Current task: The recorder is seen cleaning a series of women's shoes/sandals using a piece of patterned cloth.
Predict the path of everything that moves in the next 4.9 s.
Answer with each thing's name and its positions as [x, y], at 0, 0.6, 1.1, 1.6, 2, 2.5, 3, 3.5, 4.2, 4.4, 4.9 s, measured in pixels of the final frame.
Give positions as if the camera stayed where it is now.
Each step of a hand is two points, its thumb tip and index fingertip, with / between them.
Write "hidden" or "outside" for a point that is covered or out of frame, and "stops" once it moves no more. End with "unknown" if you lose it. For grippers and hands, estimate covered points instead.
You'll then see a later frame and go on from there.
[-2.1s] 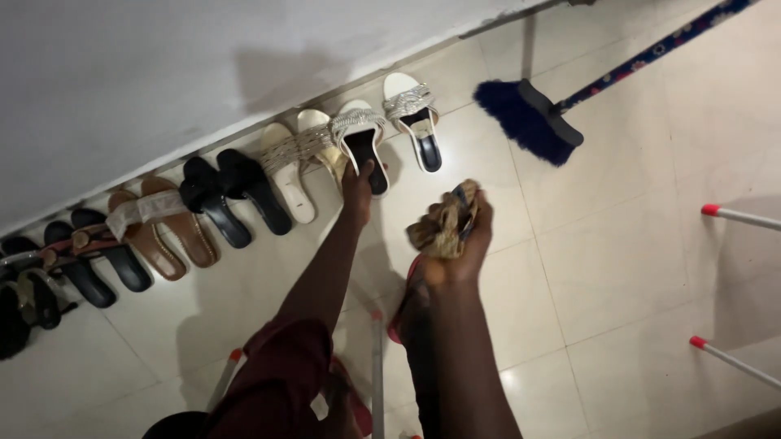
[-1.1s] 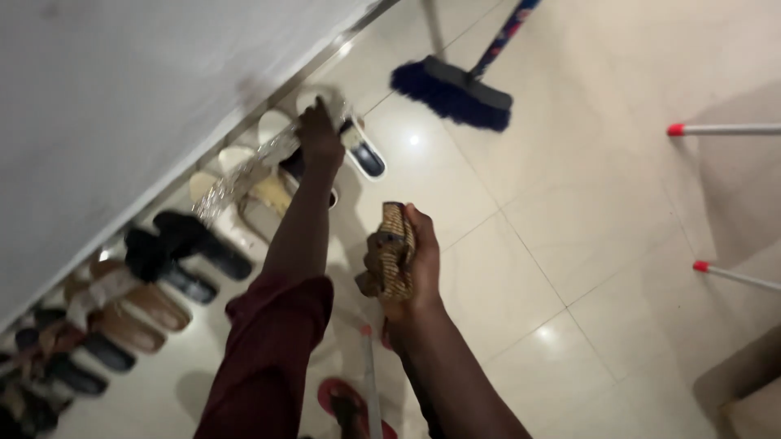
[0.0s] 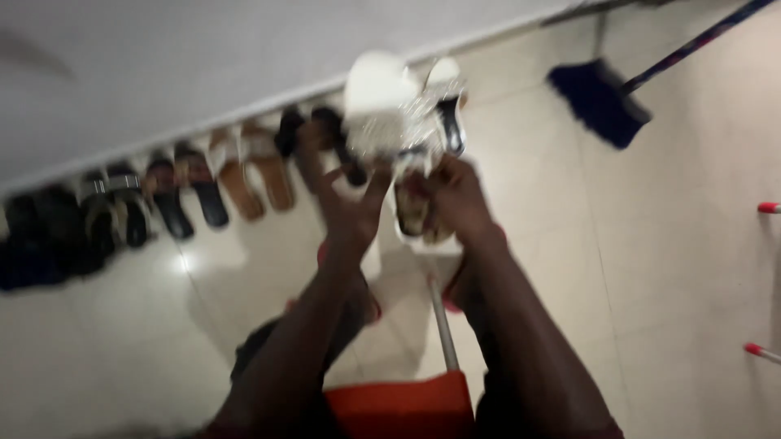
patterned cloth: [423, 210] [383, 161] [367, 155] [342, 178] [321, 197] [374, 174] [431, 144] [391, 158] [386, 204] [415, 178] [422, 164]
white pearl-strap sandal with black insole: [393, 137] [279, 157] [329, 135] [381, 165] [292, 160] [286, 170] [277, 176] [265, 169] [286, 162] [278, 163] [377, 153]
left hand: [385, 170]/[316, 140] [300, 158]/[343, 146] [364, 171]/[379, 154] [384, 199]/[415, 180] [272, 175]/[344, 159] [344, 176]/[348, 155] [354, 166]/[351, 163] [368, 176]/[337, 149] [343, 203]/[337, 153] [344, 171]/[352, 148] [397, 178]/[421, 182]
right hand: [411, 178]/[413, 178] [396, 142]/[396, 119] [366, 167]/[372, 139] [397, 183]/[390, 159] [349, 236]/[328, 202] [378, 188]/[376, 136] [446, 144]/[454, 128] [399, 171]/[407, 143] [415, 196]/[404, 182] [418, 180]/[416, 152] [408, 157]/[421, 144]

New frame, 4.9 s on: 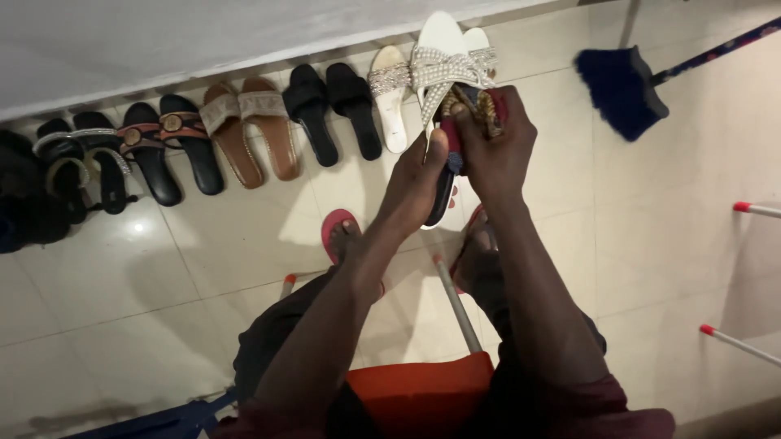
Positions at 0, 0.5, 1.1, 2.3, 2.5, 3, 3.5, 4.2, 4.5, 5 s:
patterned cloth: [470, 119] [414, 193] [561, 89] [550, 123] [548, 116] [604, 115] [548, 135] [598, 126] [575, 136] [554, 135]
white pearl-strap sandal with black insole: [442, 98] [304, 116] [453, 141] [469, 177] [469, 171] [468, 163] [460, 157] [472, 162] [471, 158] [473, 165]
left hand: [440, 134]/[453, 143] [298, 112]/[328, 111] [437, 179]/[444, 170] [442, 219]/[452, 199] [447, 219]/[453, 204] [448, 208]/[457, 191] [444, 201]/[452, 185] [448, 210]/[457, 194] stops
right hand: [455, 110]/[471, 97] [402, 189]/[410, 164] [569, 94]/[591, 63] [535, 129]/[557, 89] [528, 123]/[546, 98] [610, 116]/[620, 93] [515, 135]/[524, 128] [564, 107]/[577, 112] [558, 111]/[572, 89] [520, 116]/[525, 118]

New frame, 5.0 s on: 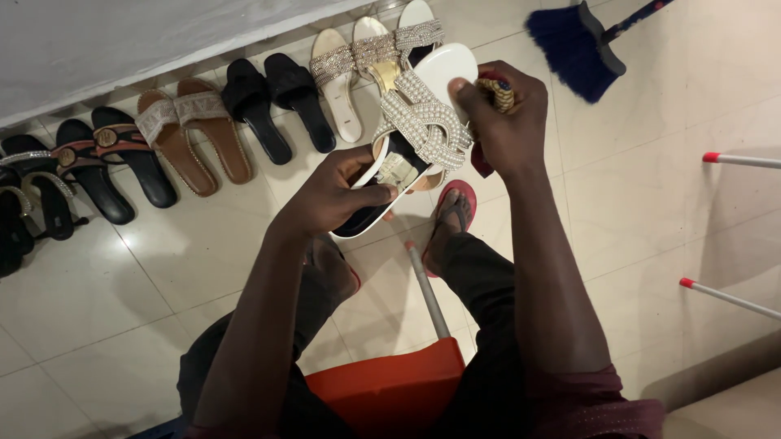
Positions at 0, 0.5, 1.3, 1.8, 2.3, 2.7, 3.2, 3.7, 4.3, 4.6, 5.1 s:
patterned cloth: [493, 100] [496, 104] [493, 97] [505, 99] [483, 100] [487, 92] [475, 101] [483, 94] [476, 97] [477, 97] [486, 96]
right hand: [453, 84]/[462, 86] [488, 63]/[479, 103] [456, 76]/[469, 95] [500, 54]/[489, 103] [432, 100]/[453, 72] [461, 70]/[461, 80] [431, 107]/[452, 78] [443, 80]/[453, 68] [430, 109]/[447, 50] [429, 107]/[454, 57] [451, 78]/[460, 70]

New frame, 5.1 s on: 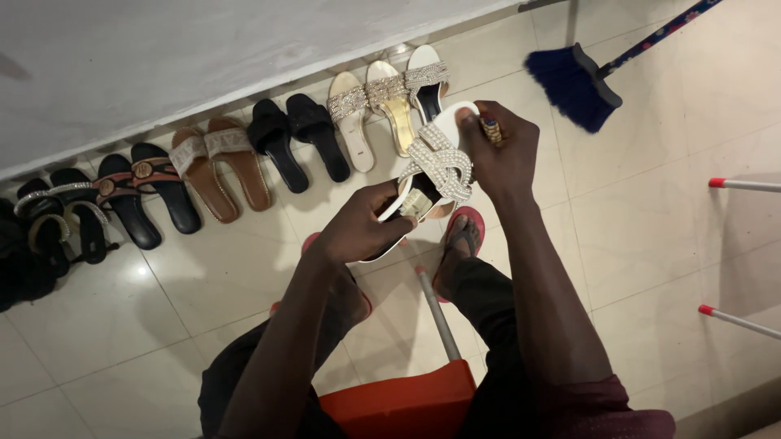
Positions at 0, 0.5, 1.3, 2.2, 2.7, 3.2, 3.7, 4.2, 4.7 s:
patterned cloth: [492, 130] [479, 135] [487, 138] [481, 132] [484, 139] [482, 134] [484, 140] [481, 142] [477, 145]
white pearl-strap sandal with black insole: [427, 178] [421, 182] [419, 179] [413, 170] [416, 172] [415, 166] [420, 173] [416, 176] [409, 174]
left hand: [414, 222]/[419, 201] [406, 223]/[414, 206] [404, 219]/[413, 203] [399, 215]/[409, 194] [399, 220]/[407, 197] [403, 216]/[409, 195] [404, 218]/[410, 197] [399, 223]/[402, 212] [388, 216]/[395, 205]
right hand: [459, 115]/[467, 108] [438, 145]/[459, 122] [449, 135]/[459, 109] [443, 125]/[454, 93] [446, 151]/[449, 96] [445, 131]/[452, 98] [452, 129]/[458, 133] [447, 135]/[451, 130] [452, 129]/[449, 124]

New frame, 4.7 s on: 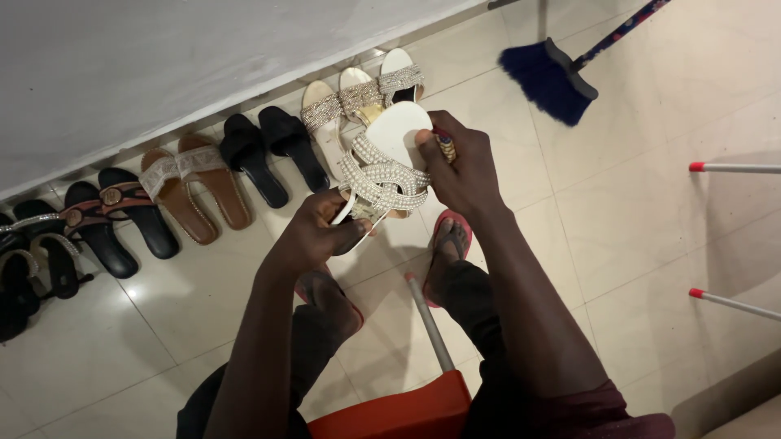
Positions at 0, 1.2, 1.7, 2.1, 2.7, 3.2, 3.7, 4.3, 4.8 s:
patterned cloth: [445, 146] [446, 142] [447, 141] [467, 147] [424, 131] [490, 113] [455, 154] [448, 148] [408, 136]
white pearl-strap sandal with black insole: [382, 179] [382, 173] [388, 177] [381, 169] [391, 184] [398, 190] [383, 175] [363, 151] [323, 136]
left hand: [364, 223]/[371, 212] [371, 218]/[372, 202] [378, 223]/[377, 209] [374, 217]/[377, 194] [380, 220]/[377, 197] [382, 228]/[387, 209] [375, 216]/[376, 192] [366, 199]/[361, 182] [325, 193]/[309, 169]
right hand: [418, 133]/[416, 127] [403, 143]/[413, 89] [394, 149]/[408, 126] [453, 112]/[458, 87] [408, 139]/[405, 102] [487, 102]/[496, 83] [432, 166]/[449, 161] [432, 153]/[437, 142] [395, 162]/[386, 142]

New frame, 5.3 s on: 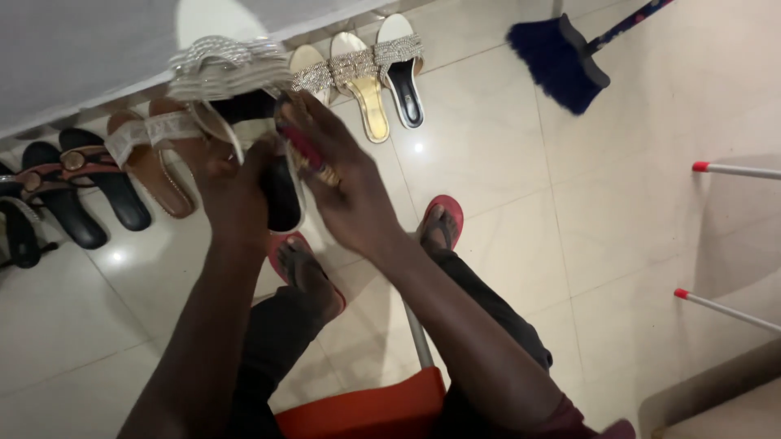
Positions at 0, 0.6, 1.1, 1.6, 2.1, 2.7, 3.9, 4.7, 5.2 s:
patterned cloth: [305, 149] [404, 149] [374, 152] [351, 199] [460, 167] [503, 172] [493, 128] [547, 175] [520, 191]
white pearl-strap sandal with black insole: [242, 104] [173, 65] [170, 71] [192, 109] [394, 163] [462, 55] stops
white pearl-strap sandal with black insole: [402, 69] [402, 69] [402, 69] [402, 69] [402, 69] [402, 69] [409, 70] [490, 245] [467, 238]
left hand: [261, 145]/[248, 135] [286, 134]/[255, 80] [296, 139]/[284, 78] [279, 138]/[270, 99] [386, 222]/[372, 172] [460, 101]/[440, 79] [411, 129]/[388, 118] [434, 269]/[422, 236] [413, 264]/[409, 218]
right hand: [305, 165]/[291, 106] [409, 154]/[408, 126] [380, 153]/[388, 118] [380, 183]/[359, 170] [486, 155]/[479, 131] [520, 165]/[514, 155] [515, 122]/[506, 115] [514, 175]/[554, 163] [509, 192]/[540, 180]

